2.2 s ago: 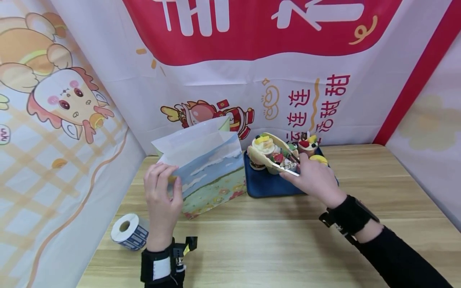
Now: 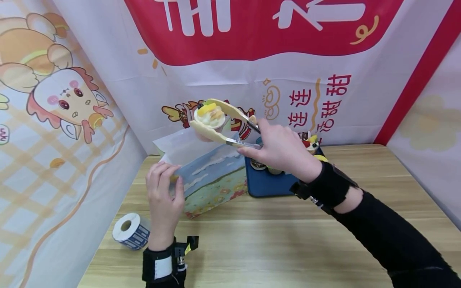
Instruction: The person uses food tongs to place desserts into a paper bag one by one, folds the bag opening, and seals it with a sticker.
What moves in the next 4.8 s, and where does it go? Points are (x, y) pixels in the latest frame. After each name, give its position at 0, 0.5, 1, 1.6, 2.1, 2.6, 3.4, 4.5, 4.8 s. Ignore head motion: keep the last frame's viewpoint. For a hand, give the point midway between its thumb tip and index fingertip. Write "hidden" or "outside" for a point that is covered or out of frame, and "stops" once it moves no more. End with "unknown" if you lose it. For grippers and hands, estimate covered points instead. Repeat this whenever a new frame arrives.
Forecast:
cream-tipped metal tongs: (236, 130) (230, 139) (232, 136) (267, 135) (285, 151) (291, 163) (292, 169) stops
cream cupcake with yellow fruit: (210, 117) (202, 130) hidden hidden hidden hidden hidden hidden hidden
right hand: (245, 140) (238, 148) (240, 145) (269, 144) (287, 157) (294, 164) (291, 173) stops

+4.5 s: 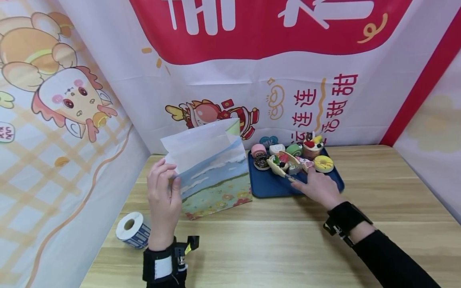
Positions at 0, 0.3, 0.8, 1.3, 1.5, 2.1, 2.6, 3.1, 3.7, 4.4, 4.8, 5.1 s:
cream-tipped metal tongs: (295, 171) (294, 171) (296, 169) (297, 162) (296, 158) (294, 149) (290, 141) (286, 133) (269, 130) (246, 140) (236, 144) (233, 146)
strawberry cupcake with green leaf: (280, 162) (281, 162) (283, 158) (282, 151) (280, 146) (275, 134) (268, 125) (264, 115) (243, 111) (216, 124) (209, 130) (209, 135)
right hand: (297, 174) (297, 175) (297, 173) (299, 168) (298, 165) (295, 158) (290, 154) (288, 145) (272, 141) (253, 152) (245, 155) (243, 158)

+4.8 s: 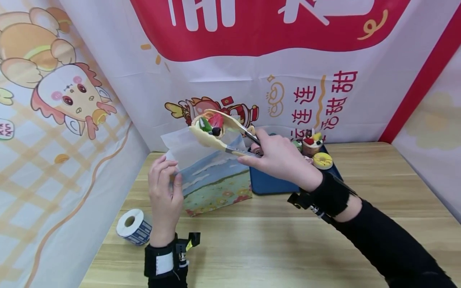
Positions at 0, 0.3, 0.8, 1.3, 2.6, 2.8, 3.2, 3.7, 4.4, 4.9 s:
cream-tipped metal tongs: (236, 141) (233, 143) (261, 129) (315, 141) (343, 172) (343, 172) (341, 173) (339, 175) (339, 174) (337, 170)
right hand: (245, 152) (243, 155) (264, 144) (307, 149) (339, 183) (339, 184) (337, 185) (336, 187) (337, 184) (335, 180)

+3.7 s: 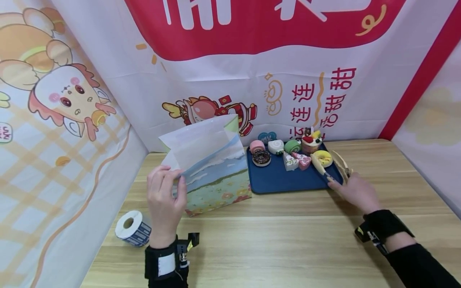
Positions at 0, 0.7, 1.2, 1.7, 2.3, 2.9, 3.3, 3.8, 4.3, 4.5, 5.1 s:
cream-tipped metal tongs: (337, 173) (338, 172) (335, 168) (327, 162) (320, 154) (303, 141) (291, 136) (279, 133) (261, 134) (252, 138) (234, 144)
yellow donut: (323, 158) (324, 156) (321, 150) (310, 142) (299, 132) (282, 119) (268, 113) (255, 110) (236, 112) (226, 115) (206, 123)
right hand: (334, 185) (335, 182) (333, 178) (326, 172) (317, 162) (299, 150) (289, 148) (278, 144) (263, 148) (257, 152) (240, 157)

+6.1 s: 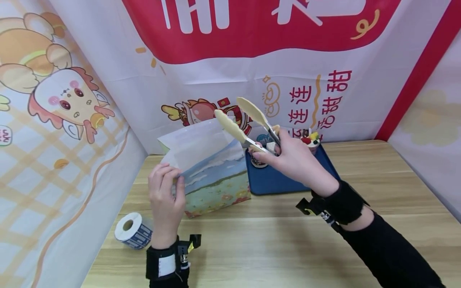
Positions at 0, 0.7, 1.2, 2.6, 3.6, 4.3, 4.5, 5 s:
cream-tipped metal tongs: (259, 136) (287, 145) (296, 153) (315, 169) (321, 174) (321, 174) stops
right hand: (261, 150) (285, 154) (296, 158) (314, 173) (317, 179) (318, 179) (317, 181) (317, 183)

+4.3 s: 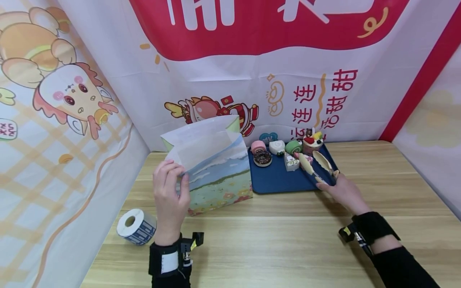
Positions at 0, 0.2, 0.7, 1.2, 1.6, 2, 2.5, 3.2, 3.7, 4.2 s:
cream-tipped metal tongs: (324, 174) (323, 175) (321, 177) (321, 175) (324, 169) (319, 163) (306, 150) (290, 138) (269, 138) (251, 145)
pink cake slice: (305, 160) (305, 160) (305, 160) (306, 158) (309, 150) (302, 142) (288, 128) (264, 114) (239, 114) (218, 124)
right hand: (322, 179) (320, 181) (321, 183) (321, 180) (321, 176) (316, 170) (306, 158) (287, 150) (271, 150) (257, 157)

